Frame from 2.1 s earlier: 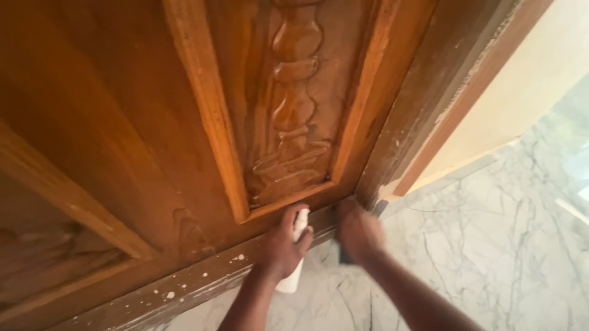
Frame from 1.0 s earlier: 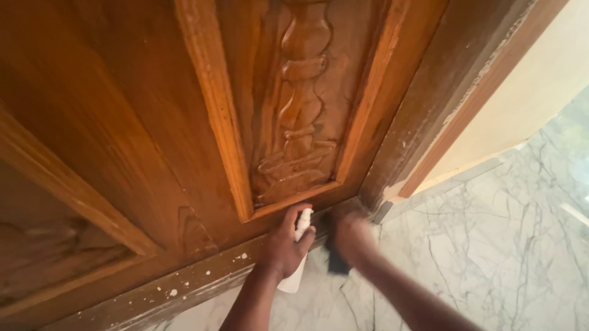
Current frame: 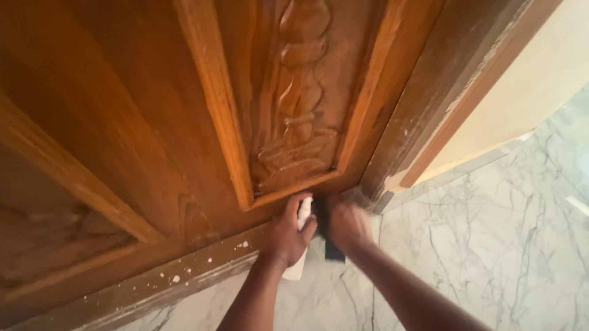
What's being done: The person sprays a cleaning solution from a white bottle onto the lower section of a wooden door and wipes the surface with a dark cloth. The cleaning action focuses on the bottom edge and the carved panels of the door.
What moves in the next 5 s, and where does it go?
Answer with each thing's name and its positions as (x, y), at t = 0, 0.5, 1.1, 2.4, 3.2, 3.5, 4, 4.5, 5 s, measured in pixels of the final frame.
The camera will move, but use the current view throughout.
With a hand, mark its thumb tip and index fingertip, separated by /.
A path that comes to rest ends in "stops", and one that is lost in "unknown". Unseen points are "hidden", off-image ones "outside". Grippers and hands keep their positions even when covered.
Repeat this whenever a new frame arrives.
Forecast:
white spray bottle: (298, 241) (294, 242) (291, 244) (281, 244) (282, 248) stops
dark cloth: (331, 244) (336, 238) (342, 235) (344, 234) (343, 242) (333, 249) (325, 260) (331, 252) (346, 241)
left hand: (314, 218)/(306, 196) (309, 220)/(302, 199) (308, 223)/(301, 201) (300, 222)/(295, 197) (298, 226)/(295, 202) stops
right hand: (334, 215)/(336, 206) (336, 211)/(337, 208) (337, 210)/(338, 203) (345, 203)/(346, 204) (341, 216)/(345, 217) (329, 221)/(330, 213) (313, 230)/(311, 215) (322, 229)/(323, 212) (334, 209)/(339, 196)

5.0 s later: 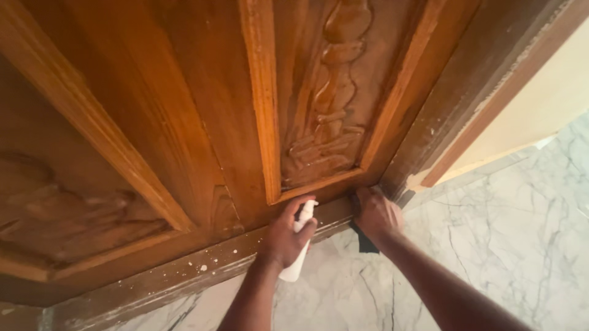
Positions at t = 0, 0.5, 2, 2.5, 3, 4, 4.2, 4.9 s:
white spray bottle: (298, 244) (295, 244) (274, 254) (272, 256) (283, 249) (280, 250) (284, 250) (275, 252)
dark cloth: (364, 239) (348, 246) (323, 260) (358, 248) (346, 252) (340, 253) (357, 245) (358, 242)
left hand: (315, 221)/(312, 199) (313, 223)/(311, 202) (291, 233)/(290, 209) (289, 234)/(288, 211) (301, 232)/(301, 205) (296, 225)/(292, 204) (297, 228)/(292, 206) (292, 232)/(293, 210)
right hand: (352, 208)/(357, 195) (338, 217)/(339, 206) (331, 219)/(331, 218) (346, 218)/(346, 209) (342, 217)/(342, 208) (335, 223)/(337, 212) (357, 210)/(359, 200) (353, 218)/(356, 207)

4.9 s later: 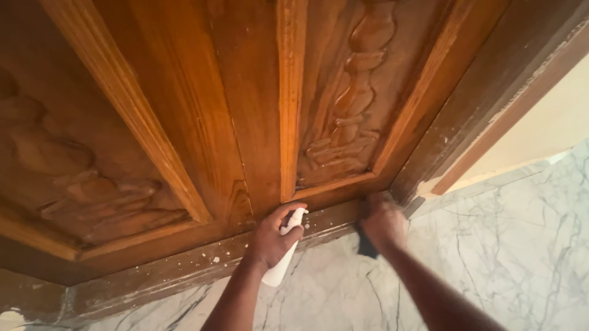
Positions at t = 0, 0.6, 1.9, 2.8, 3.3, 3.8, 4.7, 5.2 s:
dark cloth: (365, 244) (336, 270) (345, 263) (358, 254) (343, 264) (360, 253) (333, 264) (340, 242)
right hand: (362, 219)/(365, 208) (331, 236)/(331, 218) (339, 228)/(338, 215) (339, 220)/(339, 205) (339, 231)/(335, 215) (341, 222)/(340, 214) (328, 229)/(327, 217) (329, 212)/(331, 212)

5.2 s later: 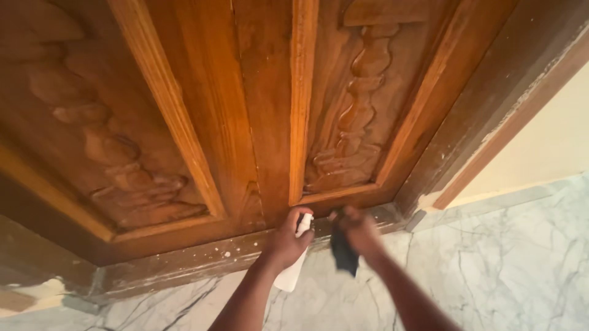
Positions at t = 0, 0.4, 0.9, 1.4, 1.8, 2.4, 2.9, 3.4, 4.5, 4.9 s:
white spray bottle: (294, 255) (309, 263) (303, 246) (305, 247) (303, 247) (296, 251) (296, 242) (307, 238) (277, 254) (278, 256)
dark cloth: (343, 248) (343, 225) (341, 229) (352, 233) (358, 233) (353, 233) (332, 219) (332, 223) hidden hidden
left hand: (309, 234)/(306, 215) (332, 216)/(336, 225) (323, 216)/(315, 217) (335, 215)/(327, 208) (346, 224)/(333, 205) (333, 227)/(326, 211) (315, 206)/(314, 209) (324, 191)/(324, 200) (293, 220)/(296, 234) (298, 223)/(300, 234)
right hand: (334, 220)/(336, 219) (358, 200)/(344, 199) (350, 200)/(343, 204) (353, 193)/(343, 195) (361, 189)/(347, 193) (354, 185)/(345, 190) (338, 211)/(337, 188) (327, 230)/(328, 203) (335, 232)/(339, 234) (330, 234)/(330, 234)

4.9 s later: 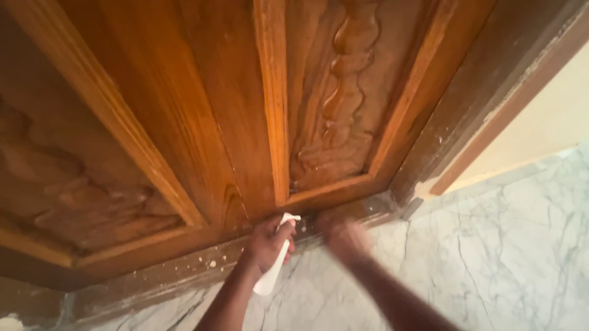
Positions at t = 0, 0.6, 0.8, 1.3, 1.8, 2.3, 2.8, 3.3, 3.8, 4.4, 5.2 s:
white spray bottle: (275, 257) (276, 251) (269, 253) (270, 248) (274, 250) (280, 245) (286, 251) (263, 250) (263, 247) (271, 254) (269, 266)
left hand: (293, 219)/(297, 230) (285, 219)/(288, 231) (284, 218)/(284, 231) (285, 215)/(287, 227) (288, 214)/(290, 228) (293, 212)/(293, 225) (294, 215)/(296, 227) (279, 220)/(281, 232) (265, 215)/(275, 230) (281, 223)/(285, 222) (293, 244)/(295, 225)
right hand: (329, 226)/(329, 226) (353, 209)/(354, 206) (329, 223)/(330, 220) (354, 208)/(355, 206) (345, 209)/(347, 205) (362, 207)/(362, 203) (326, 220)/(330, 222) (316, 221)/(315, 216) (327, 220)/(330, 209) (356, 202)/(362, 203) (355, 201)/(363, 206)

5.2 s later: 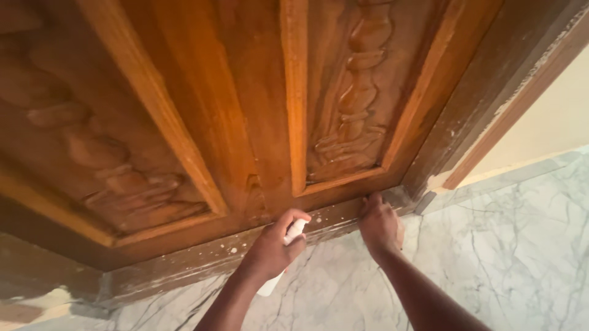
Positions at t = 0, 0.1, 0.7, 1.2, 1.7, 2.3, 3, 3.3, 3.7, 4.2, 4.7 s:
white spray bottle: (282, 258) (274, 261) (236, 264) (223, 264) (238, 251) (234, 245) (238, 245) (236, 245) (232, 242) (234, 244) (238, 246)
dark cloth: (363, 204) (365, 204) hidden hidden (274, 231) hidden hidden hidden (357, 230) (377, 231) hidden
left hand: (304, 238)/(306, 220) (297, 242)/(298, 223) (261, 238)/(259, 223) (243, 240)/(243, 240) (252, 227)/(254, 235) (250, 224)/(252, 231) (251, 215)/(252, 231) (250, 213)/(251, 228) (247, 209)/(249, 225) (248, 214)/(250, 230) (252, 215)/(254, 230)
right hand: (364, 199)/(372, 204) (365, 200)/(372, 203) (342, 213)/(344, 208) (306, 224)/(309, 220) (300, 228)/(306, 224) (301, 223)/(303, 215) (330, 206)/(337, 202) (309, 217)/(316, 210) (314, 195)/(321, 193) (333, 211)/(334, 202) (344, 200)/(353, 196)

